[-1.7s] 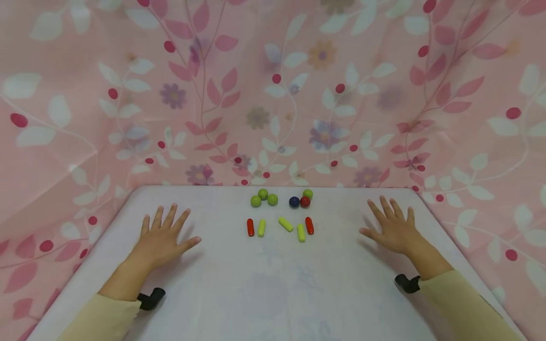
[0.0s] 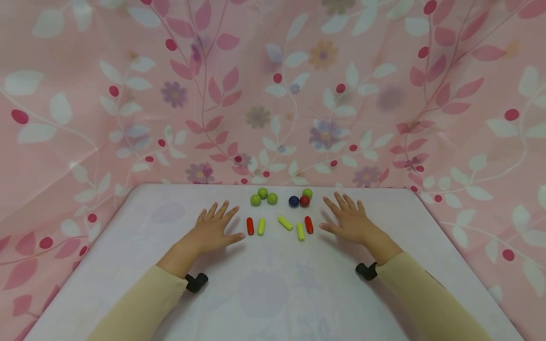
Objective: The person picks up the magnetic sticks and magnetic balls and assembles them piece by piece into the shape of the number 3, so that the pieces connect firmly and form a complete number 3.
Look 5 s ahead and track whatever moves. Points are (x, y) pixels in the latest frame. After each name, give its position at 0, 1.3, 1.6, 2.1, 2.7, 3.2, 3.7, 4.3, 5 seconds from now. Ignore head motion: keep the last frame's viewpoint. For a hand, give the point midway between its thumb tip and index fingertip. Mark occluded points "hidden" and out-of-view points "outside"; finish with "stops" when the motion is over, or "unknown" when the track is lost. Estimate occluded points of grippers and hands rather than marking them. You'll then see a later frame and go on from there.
red magnetic stick: (250, 226) (250, 226) (250, 225) (249, 227) (247, 230) (250, 235) (255, 239) (265, 242) (277, 249)
red magnetic ball: (305, 201) (305, 201) (305, 200) (304, 201) (308, 206) (311, 213) (311, 223) (309, 236) (300, 248)
left hand: (239, 221) (248, 225) (251, 227) (250, 230) (247, 233) (248, 240) (255, 244) (264, 247) (276, 254)
right hand: (321, 212) (302, 203) (302, 202) (302, 202) (305, 207) (309, 214) (307, 223) (306, 240) (296, 251)

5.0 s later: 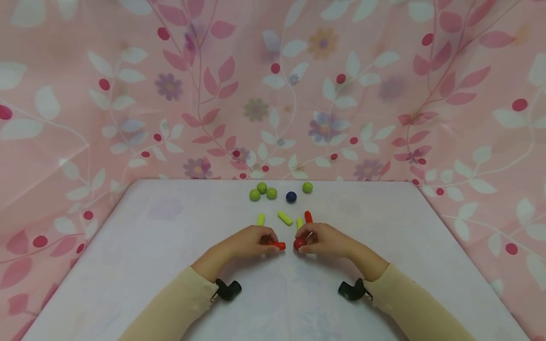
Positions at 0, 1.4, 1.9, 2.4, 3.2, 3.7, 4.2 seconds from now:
left hand: (276, 250) (279, 256) (279, 255) (278, 254) (261, 218) (254, 198) (251, 192)

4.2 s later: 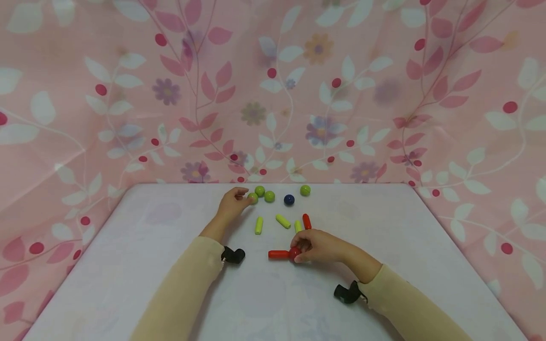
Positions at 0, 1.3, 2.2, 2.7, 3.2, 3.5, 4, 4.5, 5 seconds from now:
green magnetic ball: (253, 199) (252, 201) (249, 219) (250, 233) (256, 250) (258, 253) (260, 255) stops
left hand: (249, 195) (250, 202) (248, 219) (250, 235) (255, 251) (258, 254) (261, 257) stops

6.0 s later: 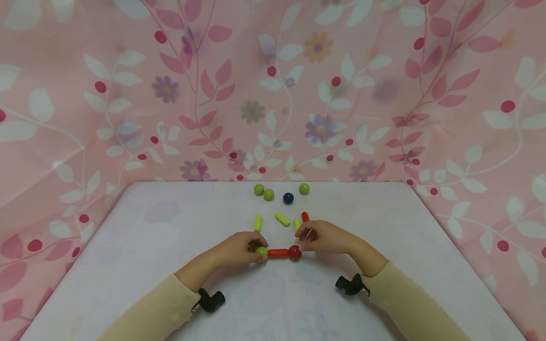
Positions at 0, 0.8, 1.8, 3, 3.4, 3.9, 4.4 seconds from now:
red magnetic stick: (305, 217) (306, 220) (306, 222) (298, 228) (296, 230) (296, 236) (296, 237)
right hand: (297, 246) (308, 220) (304, 223) (296, 227) (295, 229) (294, 235) (296, 234)

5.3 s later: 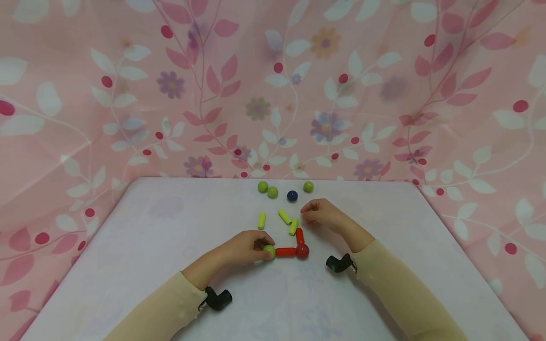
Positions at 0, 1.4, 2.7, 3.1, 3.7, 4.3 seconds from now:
dark blue magnetic ball: (292, 196) (291, 196) (292, 197) (296, 198) (300, 209) (302, 217)
right hand: (301, 215) (292, 194) (288, 195) (292, 198) (297, 208) (299, 217)

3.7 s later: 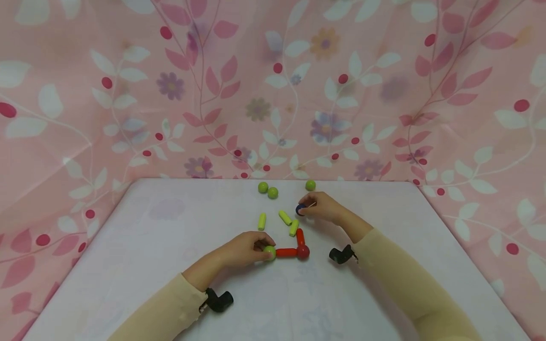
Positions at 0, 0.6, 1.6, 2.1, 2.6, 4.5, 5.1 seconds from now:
dark blue magnetic ball: (300, 209) (303, 218) (302, 222) stops
left hand: (273, 253) (272, 253) (279, 253) (286, 254) stops
right hand: (297, 209) (299, 218) (300, 219) (300, 220) (299, 220) (297, 223) (300, 220)

